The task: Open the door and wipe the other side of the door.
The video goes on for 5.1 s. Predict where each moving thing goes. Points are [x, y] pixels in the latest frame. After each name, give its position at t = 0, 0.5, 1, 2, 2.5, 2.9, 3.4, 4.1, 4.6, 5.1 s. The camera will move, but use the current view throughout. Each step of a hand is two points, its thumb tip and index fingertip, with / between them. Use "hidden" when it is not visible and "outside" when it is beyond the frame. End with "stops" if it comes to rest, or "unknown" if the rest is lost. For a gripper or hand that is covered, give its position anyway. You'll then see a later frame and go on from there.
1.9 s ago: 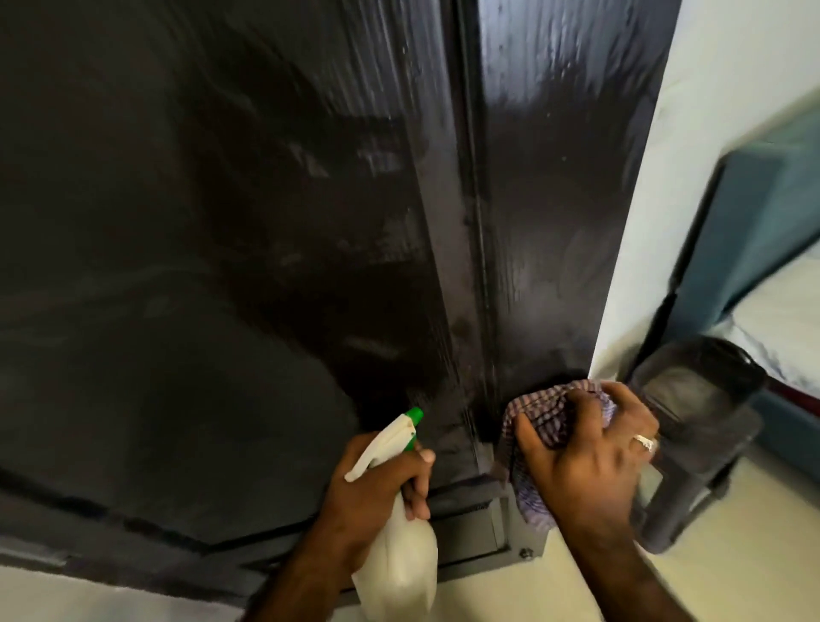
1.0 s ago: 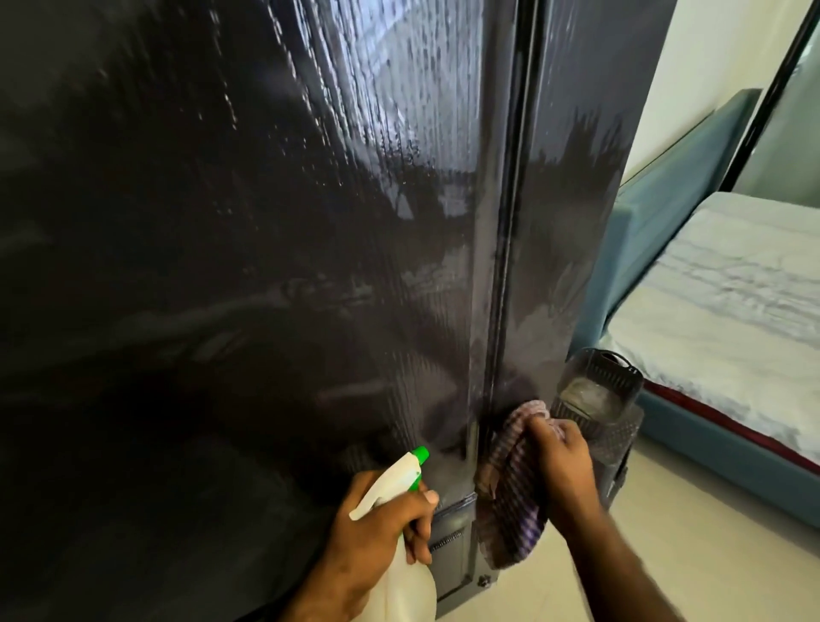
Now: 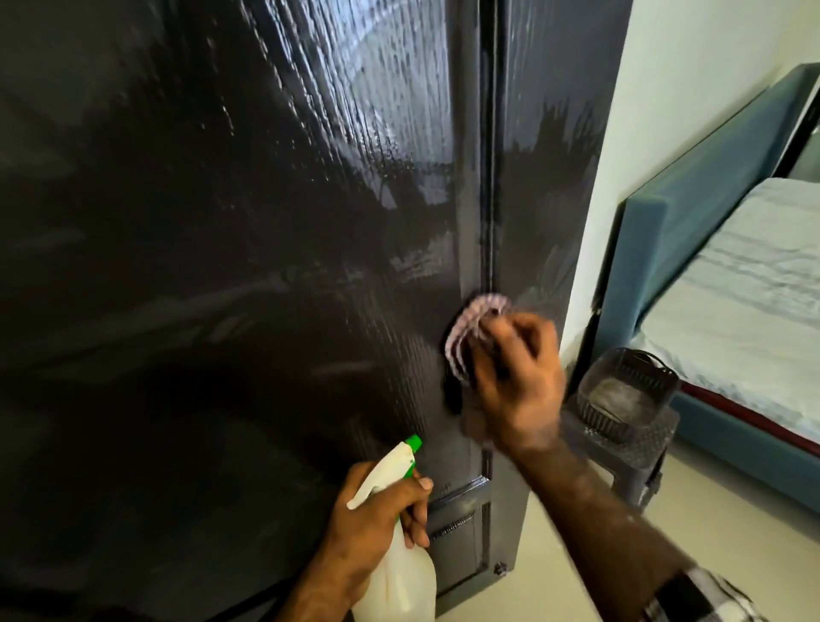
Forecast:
white spray bottle with green nozzle: [400, 554] [399, 534] [412, 442] [426, 419] [470, 478] [467, 606] outside [472, 431] [473, 328] [465, 346]
purple checkered cloth: [469, 340] [449, 321] [448, 333] [448, 323] [522, 340] [526, 403] [533, 300] [536, 340] [505, 109] [503, 257]
dark glossy wooden door: [288, 301] [253, 284] [251, 260] [232, 280] [273, 286] [247, 321] [255, 393] [215, 331] [279, 278] [273, 259]
left hand: [427, 486]/[409, 473] [421, 467]/[405, 461] [417, 386]/[405, 390] [425, 355]/[404, 359] [480, 405]/[485, 412] [478, 498]/[477, 507] [514, 558]/[493, 563] [473, 314]/[482, 334] [459, 197]/[477, 224] [454, 229]/[449, 232]
right hand: [485, 345]/[493, 320] [459, 323]/[456, 294] [467, 300]/[464, 274] [453, 315]/[455, 301] [513, 337]/[522, 317] [533, 418]/[524, 375] [544, 305]/[544, 258] [542, 311]/[540, 273] outside [506, 195]/[495, 153]

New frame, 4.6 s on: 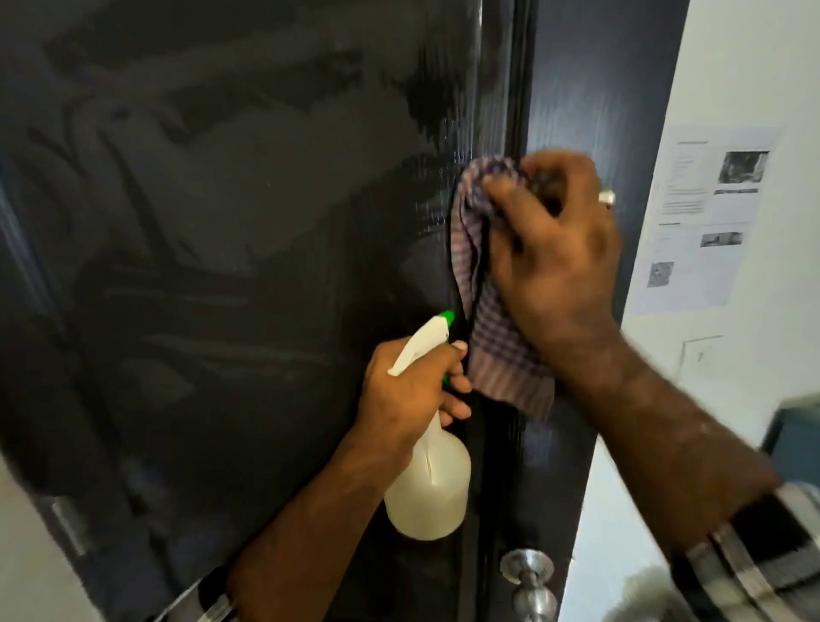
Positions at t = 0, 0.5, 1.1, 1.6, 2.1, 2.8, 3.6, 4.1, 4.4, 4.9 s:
white spray bottle with green nozzle: [429, 446] [412, 456] [365, 384] [288, 350] [145, 340] [180, 255] [381, 118] [279, 77] [155, 66] [37, 77]
purple checkered cloth: [489, 301] [493, 404] [440, 318] [359, 261] [222, 241] [305, 113] outside outside outside outside
dark glossy wooden door: [301, 359] [321, 346] [318, 318] [328, 310] [285, 297] [264, 263] [339, 170] [353, 147] [315, 149] [247, 140]
left hand: [457, 347]/[460, 370] [442, 368]/[438, 369] [391, 291]/[400, 300] [312, 260]/[315, 268] [165, 261]/[170, 258] [212, 168]/[198, 179] [428, 11]/[413, 20] outside outside outside
right hand: [503, 204]/[507, 176] [514, 356]/[509, 323] [451, 363]/[418, 312] [380, 271]/[353, 249] [265, 320]/[198, 252] [352, 158]/[294, 67] outside outside outside outside

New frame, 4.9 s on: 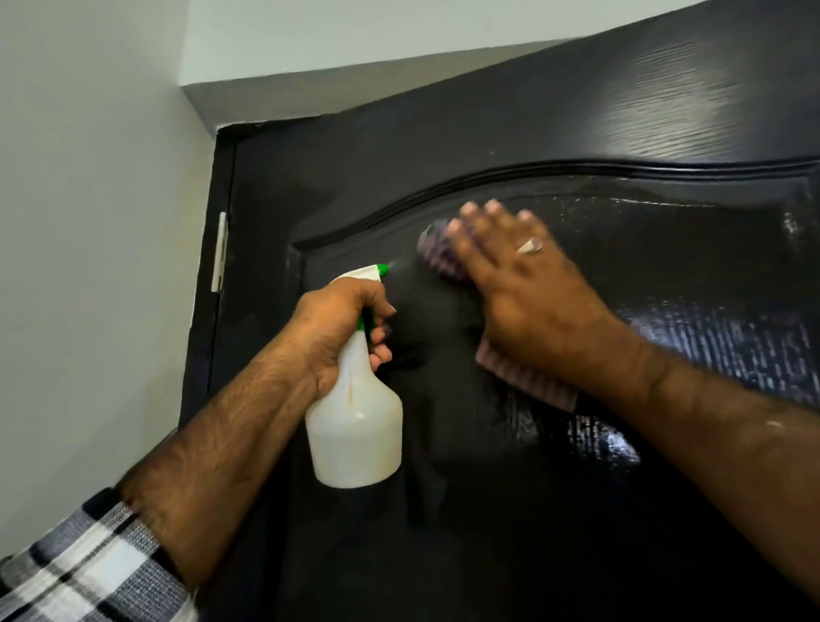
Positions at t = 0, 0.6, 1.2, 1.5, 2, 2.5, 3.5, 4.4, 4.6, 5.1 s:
white spray bottle with green nozzle: [354, 389] [237, 403] [215, 385] [275, 359] [403, 273] [407, 256] [529, 401] outside outside hidden
purple checkered cloth: [451, 259] [313, 252] [311, 372] [505, 202] [477, 201] [499, 237] [672, 338] outside outside hidden
dark glossy wooden door: [512, 436] [464, 430] [444, 432] [458, 413] [502, 384] [505, 373] [534, 534] outside outside outside
left hand: [394, 317]/[386, 321] [271, 331]/[266, 339] [248, 312]/[248, 321] [308, 288]/[308, 295] [436, 211]/[428, 215] [442, 194]/[443, 199] [579, 309]/[579, 328] outside outside outside
right hand: [487, 290]/[463, 220] [335, 275]/[318, 221] [349, 365]/[307, 353] [517, 220]/[528, 150] [485, 226]/[499, 143] [472, 176]/[451, 150] [720, 331]/[691, 277] outside outside unknown

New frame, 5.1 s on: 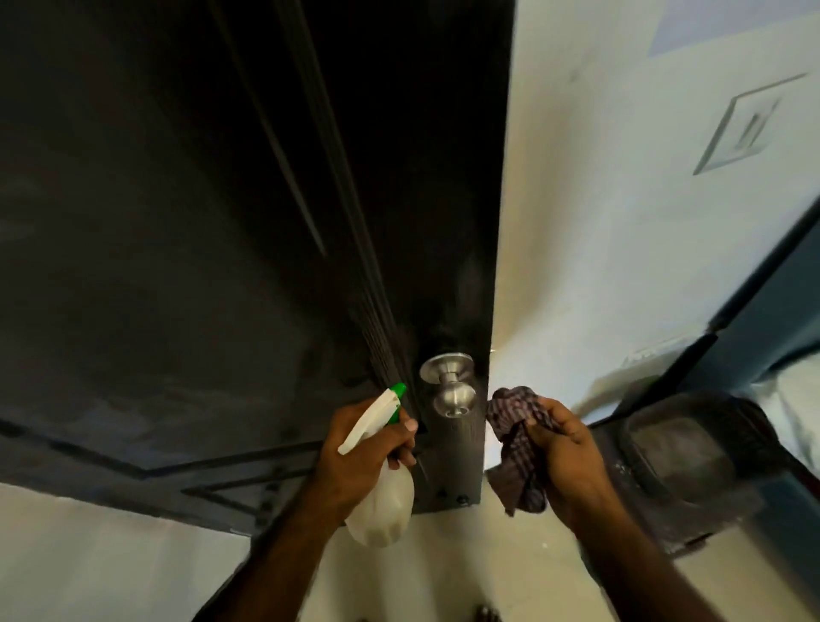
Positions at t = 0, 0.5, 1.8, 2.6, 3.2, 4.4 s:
white spray bottle with green nozzle: [384, 481] [387, 494] [332, 468] [350, 468] [370, 487] [350, 519]
purple checkered cloth: [515, 446] [504, 421] [443, 351] [458, 454] [436, 373] [449, 390]
dark glossy wooden door: [256, 257] [268, 266] [249, 268] [241, 264] [223, 262] [114, 284]
left hand: [411, 422]/[399, 416] [427, 423]/[407, 426] [368, 401]/[358, 394] [377, 394]/[363, 384] [384, 404]/[369, 395] [366, 428]/[344, 416]
right hand: [534, 429]/[519, 408] [531, 429]/[526, 372] [436, 388]/[428, 354] [480, 401]/[462, 411] [413, 390]/[437, 352] [438, 419]/[443, 377]

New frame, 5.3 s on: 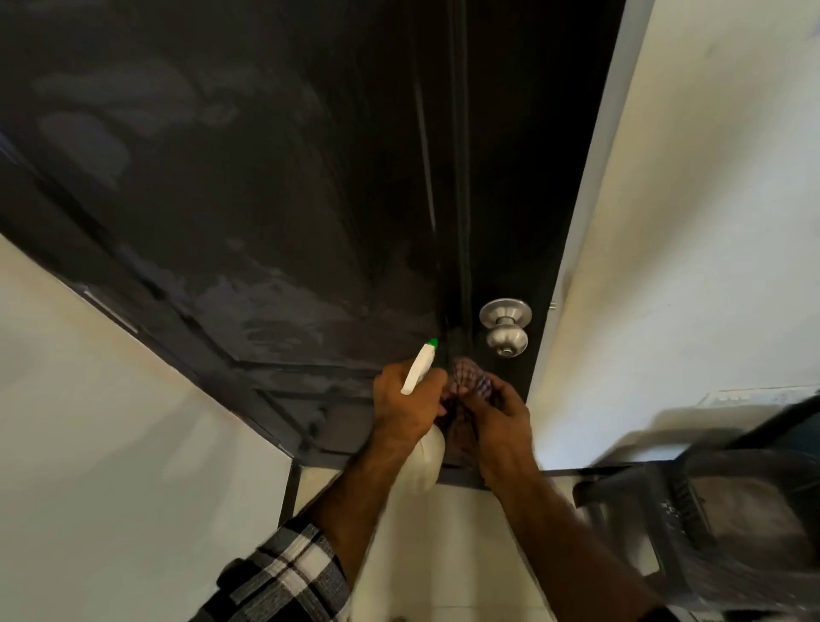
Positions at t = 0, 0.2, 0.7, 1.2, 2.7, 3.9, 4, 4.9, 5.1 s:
white spray bottle with green nozzle: [424, 446] [404, 443] [376, 447] [395, 439] [280, 468] [249, 445] [274, 443] [446, 417] [443, 415]
purple checkered cloth: [466, 387] [446, 347] [448, 374] [473, 393] [318, 408] [342, 391] [365, 391] [505, 404] [499, 394]
dark glossy wooden door: [320, 212] [320, 212] [320, 212] [320, 212] [320, 212] [320, 212] [320, 212] [320, 212] [329, 161]
left hand: [437, 369]/[426, 367] [416, 371]/[397, 362] [396, 384]/[382, 375] [415, 376]/[400, 367] [290, 406]/[280, 407] [270, 400]/[269, 401] [299, 398]/[296, 400] [466, 364]/[453, 351] [459, 361]/[448, 348]
right hand: [466, 388]/[480, 374] [454, 344]/[467, 333] [455, 361]/[465, 358] [489, 376]/[487, 384] [310, 397]/[334, 381] [350, 375]/[359, 380] [373, 371]/[381, 378] [537, 345]/[504, 358] [530, 342]/[495, 359]

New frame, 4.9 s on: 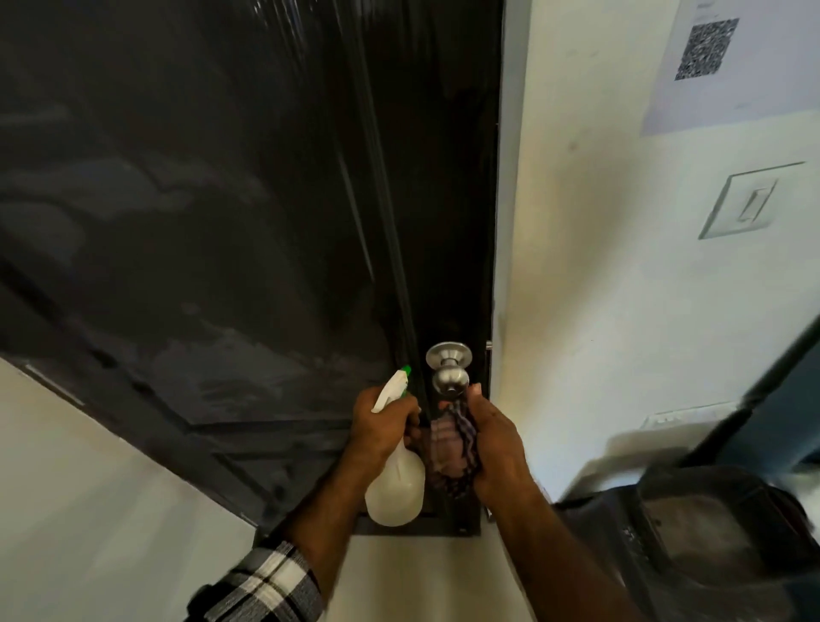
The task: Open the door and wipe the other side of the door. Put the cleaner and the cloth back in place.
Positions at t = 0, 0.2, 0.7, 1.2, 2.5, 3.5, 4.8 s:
white spray bottle with green nozzle: [397, 464] [393, 463] [395, 430] [395, 403] [637, 488] [674, 503] outside
purple checkered cloth: [451, 446] [445, 436] [441, 395] [435, 372] [737, 484] [722, 518] outside
dark glossy wooden door: [269, 250] [269, 244] [275, 237] [286, 228] [398, 313] stops
left hand: [413, 410]/[401, 399] [407, 408]/[395, 396] [412, 371]/[395, 360] [409, 349]/[390, 339] [676, 427]/[662, 424] [723, 500]/[689, 483] outside
right hand: [474, 387]/[449, 401] [469, 385]/[440, 404] [464, 354]/[442, 368] [456, 337]/[440, 349] [758, 432]/[722, 454] [725, 479]/[717, 497] outside

